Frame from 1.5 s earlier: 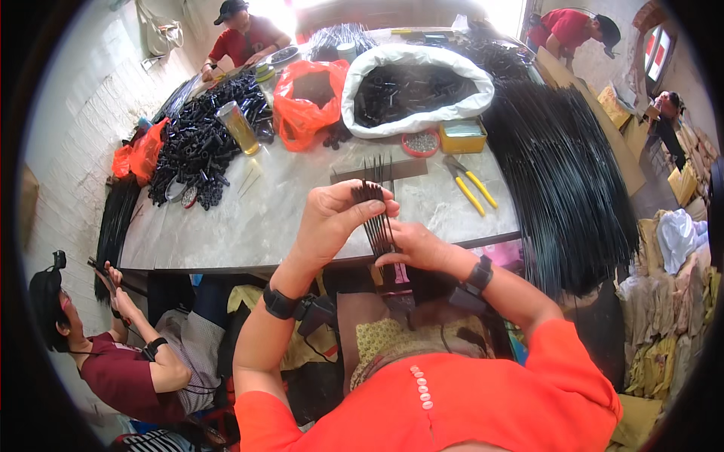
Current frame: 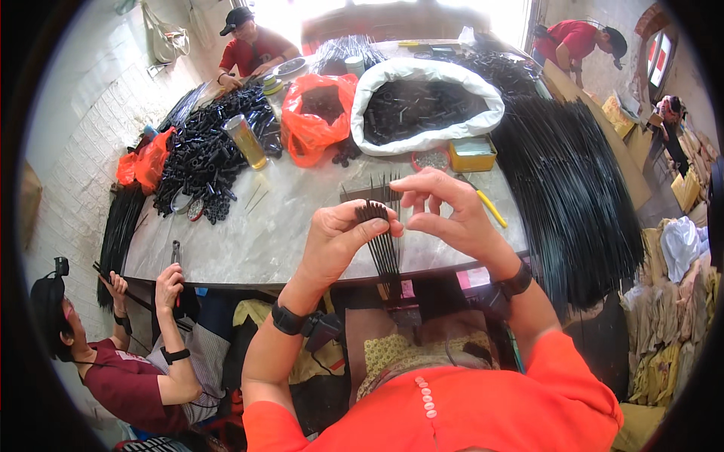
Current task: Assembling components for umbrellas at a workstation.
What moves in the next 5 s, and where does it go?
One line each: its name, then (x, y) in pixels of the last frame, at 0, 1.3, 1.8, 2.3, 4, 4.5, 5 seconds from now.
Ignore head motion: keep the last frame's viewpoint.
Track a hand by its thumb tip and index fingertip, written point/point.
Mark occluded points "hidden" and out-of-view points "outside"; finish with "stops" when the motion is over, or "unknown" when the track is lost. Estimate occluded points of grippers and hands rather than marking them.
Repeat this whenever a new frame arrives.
set of thin black metal rods: (380, 192) (380, 192) (380, 192) (380, 192) (407, 209) (401, 208) (397, 211)
left hand: (387, 223)/(394, 216) (388, 225)/(394, 214) (390, 226)/(396, 214) (378, 208)/(383, 197) (373, 233)/(369, 228) (372, 233)/(371, 226) (368, 229)/(369, 222)
right hand: (404, 228)/(395, 190) (388, 219)/(371, 202) (384, 217)/(375, 202) (398, 291)/(393, 247) (383, 187)/(381, 181) (380, 182)/(388, 155) (402, 199)/(411, 194)

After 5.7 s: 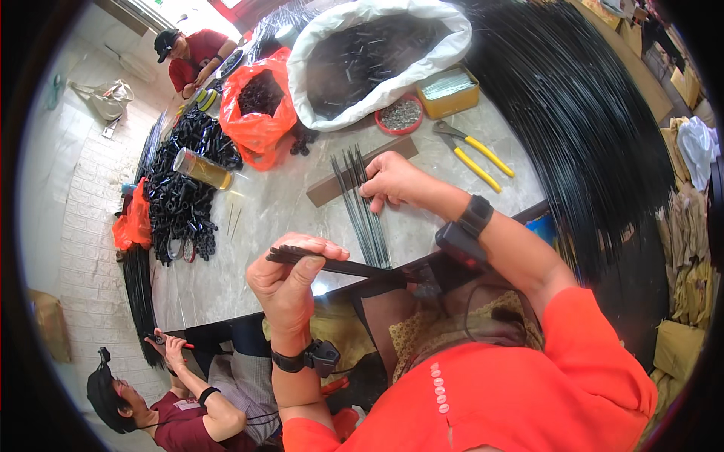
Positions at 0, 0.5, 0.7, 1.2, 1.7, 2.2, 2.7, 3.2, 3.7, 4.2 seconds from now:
bundle of black umbrella ribs: (334, 266) (336, 266) (333, 266) (333, 265) (338, 266) (334, 266) (331, 268) (348, 256) (373, 276) (349, 283)
set of thin black metal rods: (364, 209) (366, 208) (363, 210) (364, 216) (367, 211) (366, 211) (361, 216) (336, 216) (336, 216) (347, 205)
left hand: (321, 258)/(320, 248) (323, 259)/(323, 248) (322, 259)/(322, 248) (322, 258)/(321, 246) (320, 261)/(319, 250) (320, 262)/(320, 250) (319, 260)/(318, 248) (333, 254)/(335, 239) (363, 280)/(366, 270) (364, 282)/(368, 274)
right hand: (362, 190)/(371, 191) (361, 174)/(366, 166) (355, 162)/(369, 149) (337, 190)/(350, 182) (340, 163)/(353, 166) (338, 161)/(343, 163) (357, 204)/(358, 193) (402, 273)/(364, 231) (391, 285)/(359, 237) (378, 220)/(365, 216)

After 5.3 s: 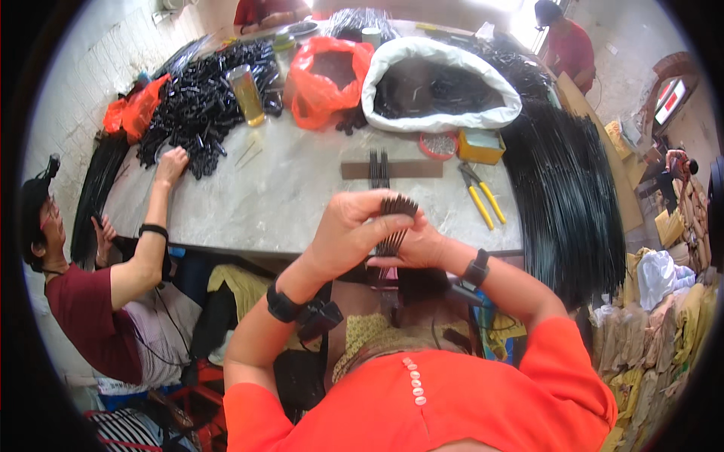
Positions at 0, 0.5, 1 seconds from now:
right hand: (374, 266)/(372, 234) (375, 269)/(369, 231) (423, 224)/(404, 178)

